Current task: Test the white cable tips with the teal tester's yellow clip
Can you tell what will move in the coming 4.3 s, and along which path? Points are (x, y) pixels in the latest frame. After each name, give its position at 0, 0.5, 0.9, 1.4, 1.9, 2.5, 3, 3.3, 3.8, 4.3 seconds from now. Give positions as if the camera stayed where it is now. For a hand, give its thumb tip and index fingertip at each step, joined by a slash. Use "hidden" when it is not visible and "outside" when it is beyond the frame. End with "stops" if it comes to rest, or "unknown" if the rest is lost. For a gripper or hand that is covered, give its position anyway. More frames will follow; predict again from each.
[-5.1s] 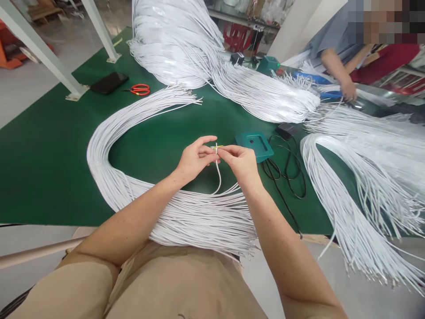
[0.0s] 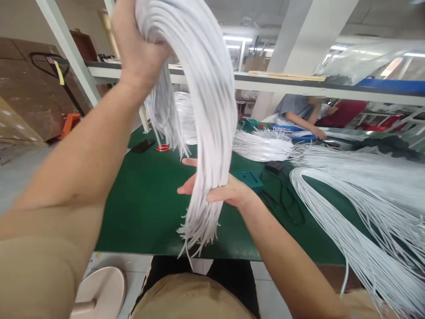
large bundle of white cables: (196, 44) (134, 187) (130, 201) (130, 201) (134, 198) (146, 177) stops
right hand: (205, 201)/(183, 161) (158, 223)/(160, 210) (160, 228)/(159, 217) (178, 207)/(174, 199) (244, 195)/(235, 169) (234, 181)/(234, 184) (232, 187)/(232, 194) stops

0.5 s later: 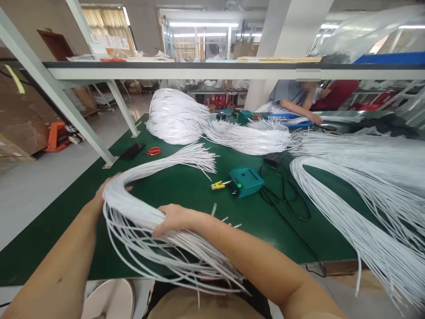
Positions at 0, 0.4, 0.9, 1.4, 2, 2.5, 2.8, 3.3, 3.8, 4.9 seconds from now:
large bundle of white cables: (123, 202) (122, 217) (121, 217) (125, 214) (135, 189) stops
right hand: (150, 245)/(154, 226) (154, 248)/(154, 233) (173, 221)/(169, 210) (245, 194)/(233, 168) (233, 182)/(233, 185) (231, 188)/(232, 195) stops

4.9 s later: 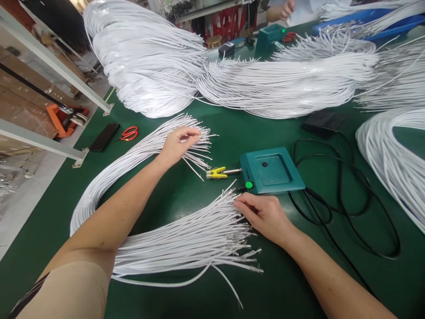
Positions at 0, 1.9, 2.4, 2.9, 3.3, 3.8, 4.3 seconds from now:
large bundle of white cables: (83, 211) (83, 211) (83, 211) (83, 211) (61, 251) (79, 231) (80, 225)
teal tester box: (271, 171) (271, 171) (271, 171) (271, 171) (266, 171) (302, 175) (280, 211)
yellow clip: (217, 173) (217, 173) (217, 173) (217, 173) (217, 173) (238, 162) (224, 210)
right hand: (235, 204)/(236, 209) (234, 201)/(236, 205) (165, 315)/(178, 315) (173, 270)/(176, 264) (261, 199)/(244, 151) (291, 206)/(290, 142) (282, 242)/(259, 188)

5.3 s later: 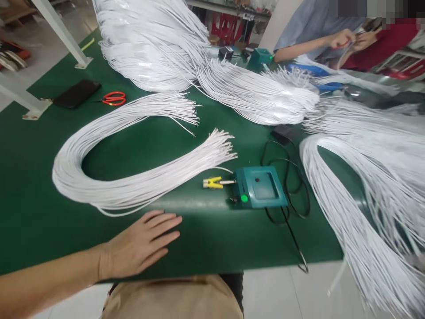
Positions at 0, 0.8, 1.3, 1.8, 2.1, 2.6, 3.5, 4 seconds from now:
large bundle of white cables: (73, 182) (73, 182) (57, 180) (55, 163) (50, 168) (62, 169) (80, 170) (81, 173)
left hand: (163, 242)/(181, 233) (163, 241)/(180, 229) (138, 212)/(129, 175) (116, 194)/(109, 170) (144, 187)/(142, 159) unknown

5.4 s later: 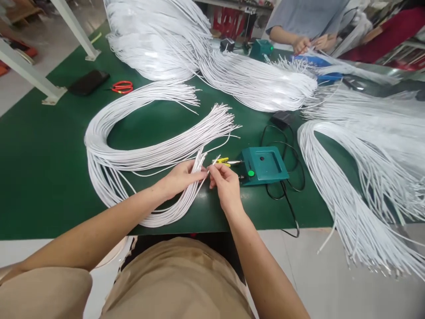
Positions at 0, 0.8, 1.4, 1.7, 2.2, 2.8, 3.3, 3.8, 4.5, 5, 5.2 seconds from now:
single white cable: hidden (200, 186) (194, 200) (193, 206) (192, 211) (195, 212) (195, 209) (194, 203) (194, 206) (188, 213) (195, 226)
left hand: (209, 170)/(206, 170) (210, 174)/(202, 169) (209, 172)/(203, 169) (208, 172)/(201, 166) (209, 172)/(203, 166) (209, 175)/(215, 167) (211, 170)/(213, 158) (212, 168)/(212, 158) (211, 169)/(211, 159) (207, 168)/(207, 154) (206, 172)/(208, 160)
right hand: (210, 166)/(210, 172) (229, 148)/(226, 150) (208, 161)/(209, 166) (211, 162)/(209, 167) (211, 162)/(211, 161) (213, 165)/(213, 171) (218, 164)/(216, 164) (230, 162)/(225, 160) (243, 155)/(249, 141) (191, 195)/(194, 201) (198, 190)/(201, 198)

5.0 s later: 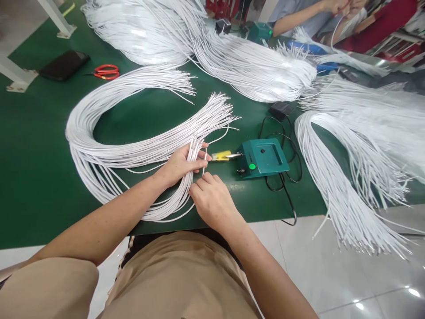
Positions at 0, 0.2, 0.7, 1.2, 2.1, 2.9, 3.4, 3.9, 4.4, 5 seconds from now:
small bunch of white cables: (163, 209) (163, 210) (163, 210) (164, 211) (165, 211) (166, 208) (166, 206) (166, 207) (171, 210) (173, 212)
single white cable: (189, 209) (196, 222) (201, 219) stops
single white cable: hidden hidden (203, 193) (199, 190) (199, 190) (198, 184) (197, 184) (197, 185) (195, 198) (202, 196)
left hand: (208, 163)/(207, 148) (207, 167)/(208, 154) (209, 171)/(211, 157) (214, 175)/(209, 165) (212, 173)/(210, 164) (214, 165)/(214, 153) (213, 163)/(213, 152) (213, 164)/(211, 153) (214, 166)/(211, 152) (217, 168)/(208, 161)
right hand: (192, 192)/(195, 198) (199, 186)/(202, 194) (221, 169)/(224, 172) (217, 166)/(215, 166) (221, 162)/(215, 164) (229, 157)/(226, 154) (233, 155)/(228, 158) (247, 148)/(252, 135) (201, 188)/(196, 195) (214, 176)/(211, 182)

